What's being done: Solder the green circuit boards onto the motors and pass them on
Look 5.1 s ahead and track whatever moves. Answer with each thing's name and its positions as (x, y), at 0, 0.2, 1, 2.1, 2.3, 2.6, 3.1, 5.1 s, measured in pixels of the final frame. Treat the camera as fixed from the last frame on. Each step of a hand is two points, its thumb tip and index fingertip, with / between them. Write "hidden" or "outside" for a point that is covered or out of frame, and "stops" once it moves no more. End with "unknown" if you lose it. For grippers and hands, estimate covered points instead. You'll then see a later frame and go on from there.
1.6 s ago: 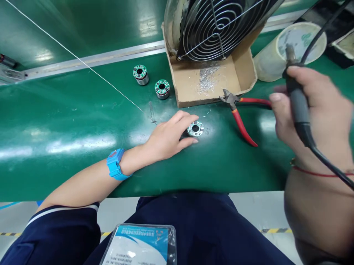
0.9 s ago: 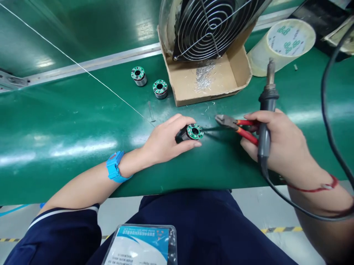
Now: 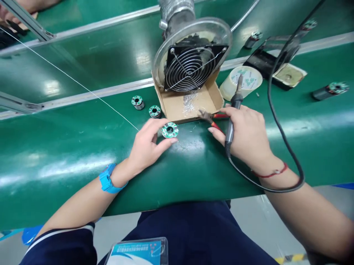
soldering iron: (233, 114) (247, 94) hidden (231, 145) (226, 147) (211, 141) (193, 151) (263, 119)
red-handled cutting pliers: (214, 121) (211, 131) stops
motor with green circuit board: (169, 131) (146, 107) (117, 76) (114, 80) stops
motor with green circuit board: (138, 102) (138, 102) (138, 102) (194, 155) (195, 156) (188, 146) (183, 140) (184, 138)
left hand: (177, 138)/(171, 123) (154, 111)/(147, 101) (125, 81)/(115, 71) (203, 170)/(199, 147) (204, 171)/(198, 150) (189, 155)/(190, 141) (174, 159)/(176, 121) (178, 146)/(180, 129)
right hand: (211, 127)/(221, 111) (223, 111)/(231, 93) unknown

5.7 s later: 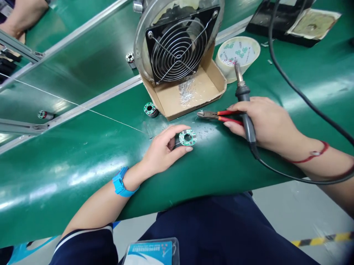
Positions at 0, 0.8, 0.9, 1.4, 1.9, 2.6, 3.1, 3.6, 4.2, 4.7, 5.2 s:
soldering iron: (246, 110) (238, 112) (234, 98) (256, 109) (258, 104) (284, 110) (245, 136) (246, 133) (231, 141) (229, 141) (219, 134)
red-handled cutting pliers: (220, 116) (216, 112) (213, 103) (221, 102) stops
motor with green circuit board: (187, 138) (175, 136) (164, 125) (88, 83) (75, 86) (38, 95) stops
motor with green circuit board: (131, 60) (131, 60) (131, 60) (131, 60) (80, 57) (131, 119) (194, 146) (197, 149) (197, 152) (184, 141) (187, 133)
left hand: (190, 148)/(191, 130) (188, 142)/(181, 126) (178, 135)/(172, 120) (97, 82)/(90, 80) (103, 75)/(96, 73) (143, 128)/(140, 114) (203, 162)/(202, 138) (201, 162)/(204, 136) (208, 167)/(204, 141) (193, 150)/(186, 135) (167, 135)/(151, 108)
right hand: (220, 127)/(224, 113) (219, 120)/(218, 107) (214, 116)/(219, 98) (233, 98)/(233, 79) (239, 93)/(238, 73) (255, 92)/(252, 80) (211, 137)/(208, 112) (203, 137)/(198, 104) (198, 140)/(189, 122) (197, 139)/(196, 116) (188, 137)/(192, 115)

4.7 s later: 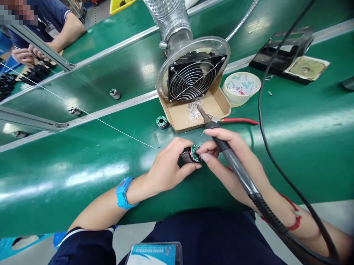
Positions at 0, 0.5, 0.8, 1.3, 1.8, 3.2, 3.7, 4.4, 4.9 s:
soldering iron: (231, 158) (224, 152) (200, 155) (238, 156) (260, 155) (245, 149) (268, 123) (247, 143) (250, 138)
red-handled cutting pliers: (228, 122) (228, 122) (228, 122) (228, 122) (228, 122) (228, 122) (228, 122) (222, 153) (222, 139)
motor with green circuit board: (192, 154) (195, 147) (189, 148) (195, 144) (195, 144) (193, 146) (193, 147) (189, 153) (183, 149)
motor with green circuit board: (115, 93) (115, 93) (105, 99) (145, 123) (149, 125) stops
left hand: (199, 163)/(194, 148) (178, 147)/(166, 122) (107, 101)/(97, 92) (147, 128)/(141, 111) (180, 146)/(182, 142) (193, 151)/(201, 138) (196, 152)/(201, 138) (204, 159)/(199, 146) (199, 150)/(191, 135)
right hand: (204, 153)/(205, 134) (196, 151)/(200, 132) (197, 152)/(188, 142) (216, 148)/(210, 133) (240, 150)/(236, 145) (232, 145)/(231, 141) (250, 124)/(249, 105) (235, 158)/(230, 143) (231, 145)/(233, 132)

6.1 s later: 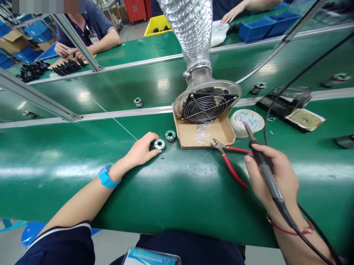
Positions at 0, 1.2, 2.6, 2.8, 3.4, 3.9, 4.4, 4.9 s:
soldering iron: (264, 168) (245, 178) (240, 182) (237, 178) (240, 182) (238, 183) (213, 168) (215, 176)
motor with green circuit board: (159, 144) (207, 179) (208, 181) (208, 182) (208, 183) (208, 182) (199, 168) (200, 164)
left hand: (160, 150)/(160, 142) (213, 195)/(214, 171) (213, 198)/(214, 175) (213, 199)/(215, 176) (215, 203)/(213, 178) (214, 202)/(214, 178) (192, 176)/(196, 158) (188, 179)/(196, 159)
right hand: (244, 158)/(250, 145) (215, 170)/(216, 148) (214, 171)/(210, 156) (214, 173)/(211, 155) (214, 174)/(211, 156) (214, 174)/(210, 158) (198, 172)/(200, 154) (201, 173)/(200, 164)

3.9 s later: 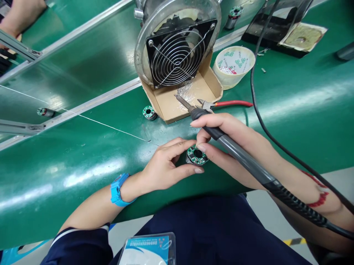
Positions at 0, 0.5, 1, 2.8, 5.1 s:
soldering iron: (230, 145) (202, 135) (203, 145) (228, 137) (263, 104)
motor with green circuit board: (197, 155) (187, 140) (185, 136) stops
motor with green circuit board: (238, 0) (238, 0) (238, 0) hidden (132, 109)
left hand: (208, 173)/(204, 146) (183, 151)/(182, 131) (178, 157)/(180, 132) unknown
right hand: (201, 143)/(192, 127) (187, 145)/(184, 125) (188, 147)/(182, 137) (207, 132)/(206, 116) (242, 106)/(240, 85)

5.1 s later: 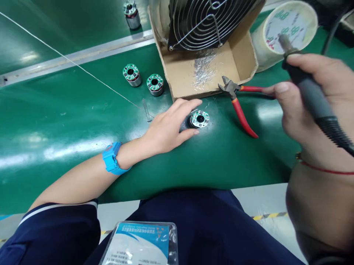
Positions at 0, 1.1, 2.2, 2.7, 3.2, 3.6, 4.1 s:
soldering iron: (310, 92) (273, 123) (273, 100) (312, 110) (292, 131) (272, 129) (252, 119)
red-handled cutting pliers: (239, 96) (240, 118) (235, 96) stops
motor with green circuit board: (198, 120) (200, 120) outside stops
motor with green circuit board: (132, 15) (132, 15) (70, 34) (130, 112) (215, 135) (215, 142) (205, 131)
left hand: (193, 131)/(202, 108) (201, 133)/(198, 112) (80, 37)/(63, 18) (136, 120)/(137, 106) (220, 154)/(219, 127) (226, 165)/(217, 136) (209, 144)/(206, 127)
right hand: (280, 91)/(286, 61) (240, 127)/(245, 109) (250, 95)/(253, 71) (271, 99)/(280, 76) (232, 130)/(243, 84) (220, 128)/(220, 94) (210, 133)/(219, 95)

